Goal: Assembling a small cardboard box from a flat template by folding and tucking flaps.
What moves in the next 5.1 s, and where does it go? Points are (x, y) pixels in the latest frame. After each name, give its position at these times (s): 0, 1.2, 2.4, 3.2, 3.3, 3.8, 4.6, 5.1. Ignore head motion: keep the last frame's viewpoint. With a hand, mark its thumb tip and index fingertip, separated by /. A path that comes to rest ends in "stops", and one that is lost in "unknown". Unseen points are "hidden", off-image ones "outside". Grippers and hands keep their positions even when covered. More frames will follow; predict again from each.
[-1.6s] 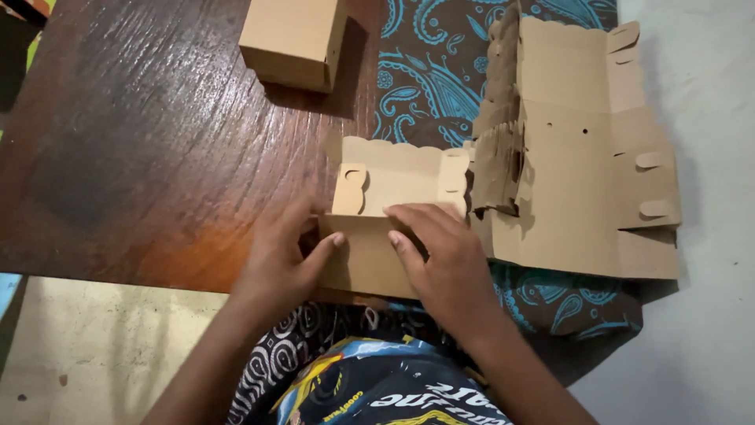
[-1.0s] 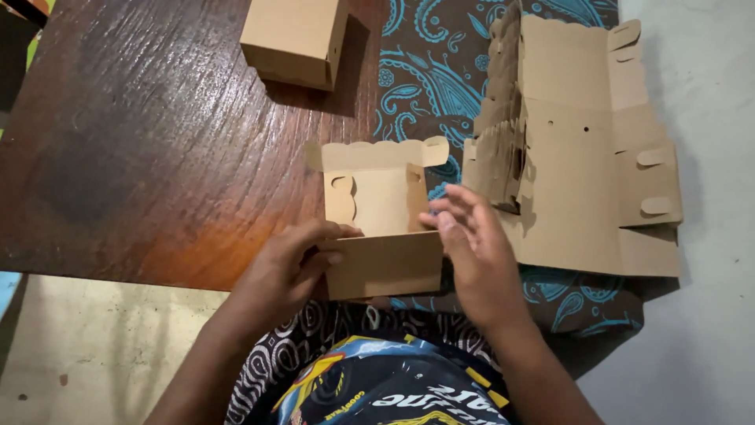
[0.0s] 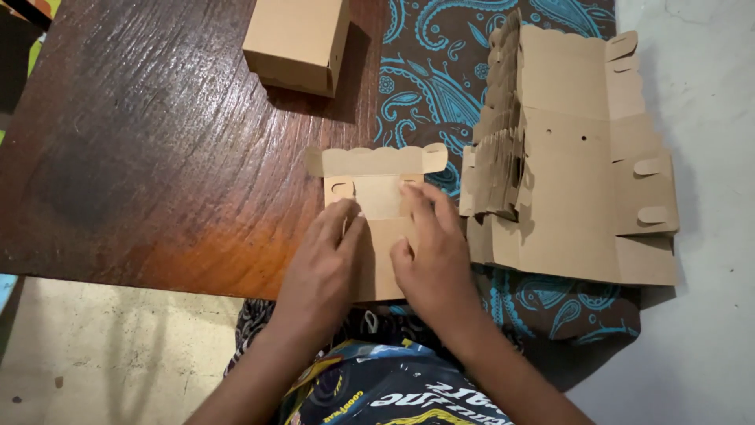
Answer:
small brown cardboard box template: (376, 222) (373, 223) (380, 235) (386, 237) (377, 234) stops
left hand: (355, 250)/(364, 218) (369, 232)/(355, 178) (373, 232)/(354, 193) (387, 233)/(368, 173) (385, 203)/(371, 141) (356, 167)/(354, 128) (340, 167)/(327, 129) (341, 164)/(330, 124)
right hand: (412, 238)/(402, 189) (372, 215)/(401, 172) (408, 203)/(406, 192) (408, 151)/(408, 105) (418, 146)/(410, 105) (389, 152)/(378, 117) (365, 150)/(354, 114) (351, 130)/(346, 96)

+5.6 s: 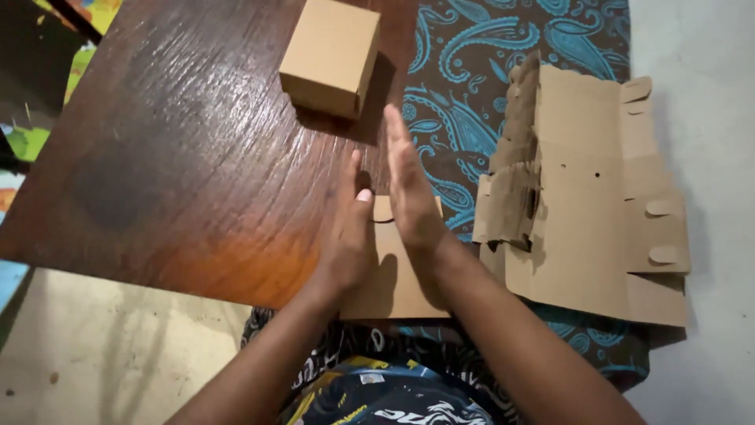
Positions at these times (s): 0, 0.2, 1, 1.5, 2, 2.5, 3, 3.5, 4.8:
small brown cardboard box template: (392, 256) (393, 257) (392, 258) (400, 252) (398, 252) (393, 255) (391, 257) (391, 255) (409, 253)
left hand: (368, 196)/(360, 150) (370, 198)/(361, 150) (387, 201)/(383, 162) (449, 234)/(448, 195) (450, 238)/(453, 201) (405, 242)/(407, 199) (371, 229)/(374, 198) (350, 238)/(353, 200) (384, 260)/(384, 216)
right hand: (406, 146)/(394, 109) (417, 153)/(407, 114) (405, 223)/(419, 173) (386, 268)/(407, 228) (381, 277)/(425, 218) (404, 264)/(431, 220) (402, 255)/(430, 221) (401, 254)/(431, 220) (421, 288)/(424, 256)

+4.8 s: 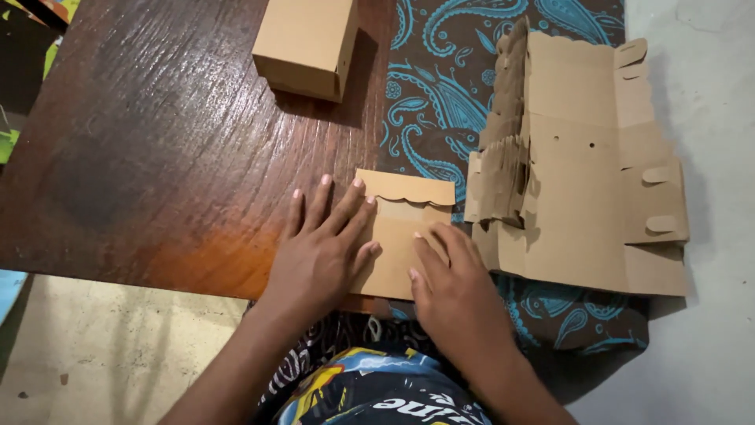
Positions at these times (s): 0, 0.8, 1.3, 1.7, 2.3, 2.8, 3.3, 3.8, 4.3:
small brown cardboard box template: (400, 236) (401, 241) (411, 219) (402, 254) (404, 248) (399, 249) (401, 245) stops
left hand: (375, 245)/(372, 200) (369, 249)/(372, 208) (388, 265)/(392, 258) (380, 309)/(392, 290) (391, 316)/(391, 288) (385, 277)/(384, 225) (389, 249)/(389, 201) (381, 248)/(386, 199) (384, 247)/(373, 194)
right hand: (414, 271)/(416, 238) (412, 197)/(413, 184) (436, 183)/(435, 171) (441, 226)/(427, 224) (411, 260)/(409, 258) (394, 274)/(405, 220) (398, 261)/(420, 203) (398, 230)/(415, 179) (395, 228)/(389, 181)

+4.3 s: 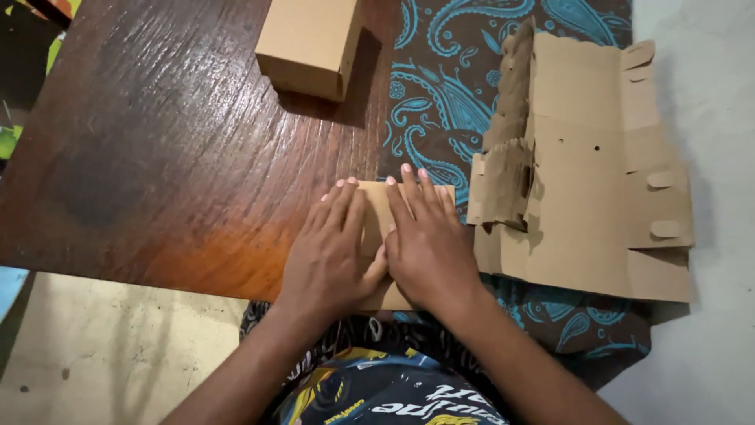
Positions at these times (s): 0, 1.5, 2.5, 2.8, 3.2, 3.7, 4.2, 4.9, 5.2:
left hand: (384, 251)/(374, 197) (367, 239)/(365, 211) (370, 250)/(367, 210) stops
right hand: (396, 232)/(391, 185) (358, 199)/(360, 138) (377, 207)/(379, 152) (383, 201)/(381, 147) (393, 206)/(393, 154) (410, 209)/(410, 149) (411, 213)/(413, 160) (445, 188)/(435, 152) (453, 185)/(445, 150)

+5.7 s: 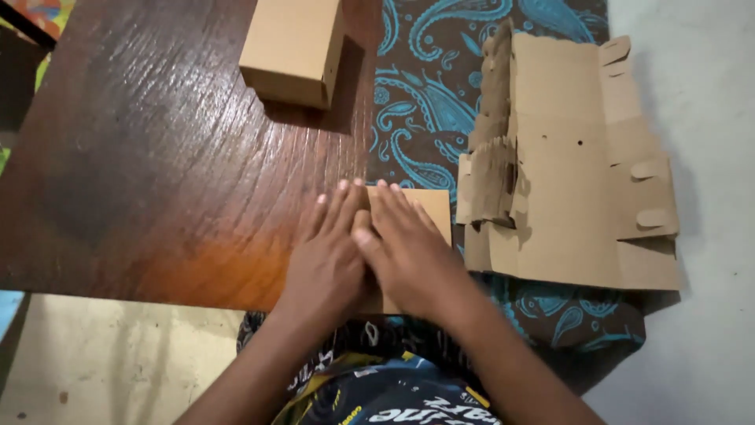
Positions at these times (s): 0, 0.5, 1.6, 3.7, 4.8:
left hand: (368, 245)/(375, 203) (365, 247)/(364, 193) (361, 250)/(364, 195) (364, 242)/(361, 190) (359, 243)/(383, 214)
right hand: (362, 234)/(375, 192) (369, 245)/(401, 190) (386, 274)/(402, 213) unknown

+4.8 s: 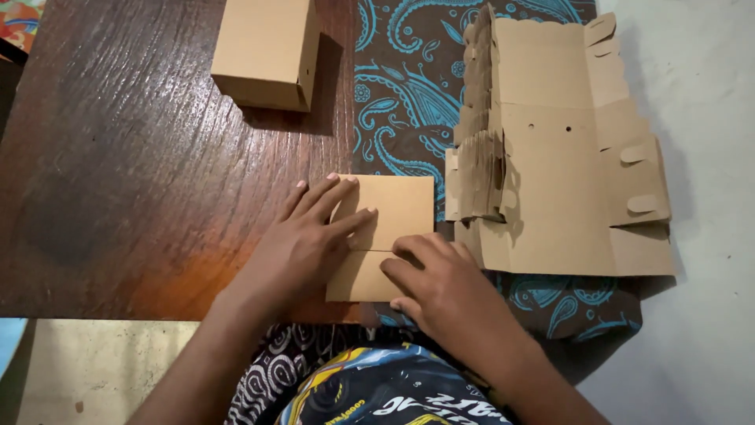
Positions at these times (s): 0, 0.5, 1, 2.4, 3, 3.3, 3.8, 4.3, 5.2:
small brown cardboard box template: (381, 238) (379, 241) (377, 243) (379, 212) (374, 209) (375, 209) (379, 201) stops
left hand: (347, 246)/(369, 214) (357, 261)/(367, 197) (358, 272)/(400, 181) (386, 114)/(372, 126) (421, 180)/(398, 131) (420, 182)/(397, 121) (432, 185)/(414, 108) (424, 178)/(417, 118) (398, 121)/(420, 86)
right hand: (397, 308)/(390, 277) (393, 309)/(392, 288) (394, 309)/(389, 292) (397, 311)/(377, 284) (395, 312)/(376, 283) (394, 311)/(375, 282) (398, 313)/(378, 287) (418, 202)/(406, 180) (434, 119)/(433, 99)

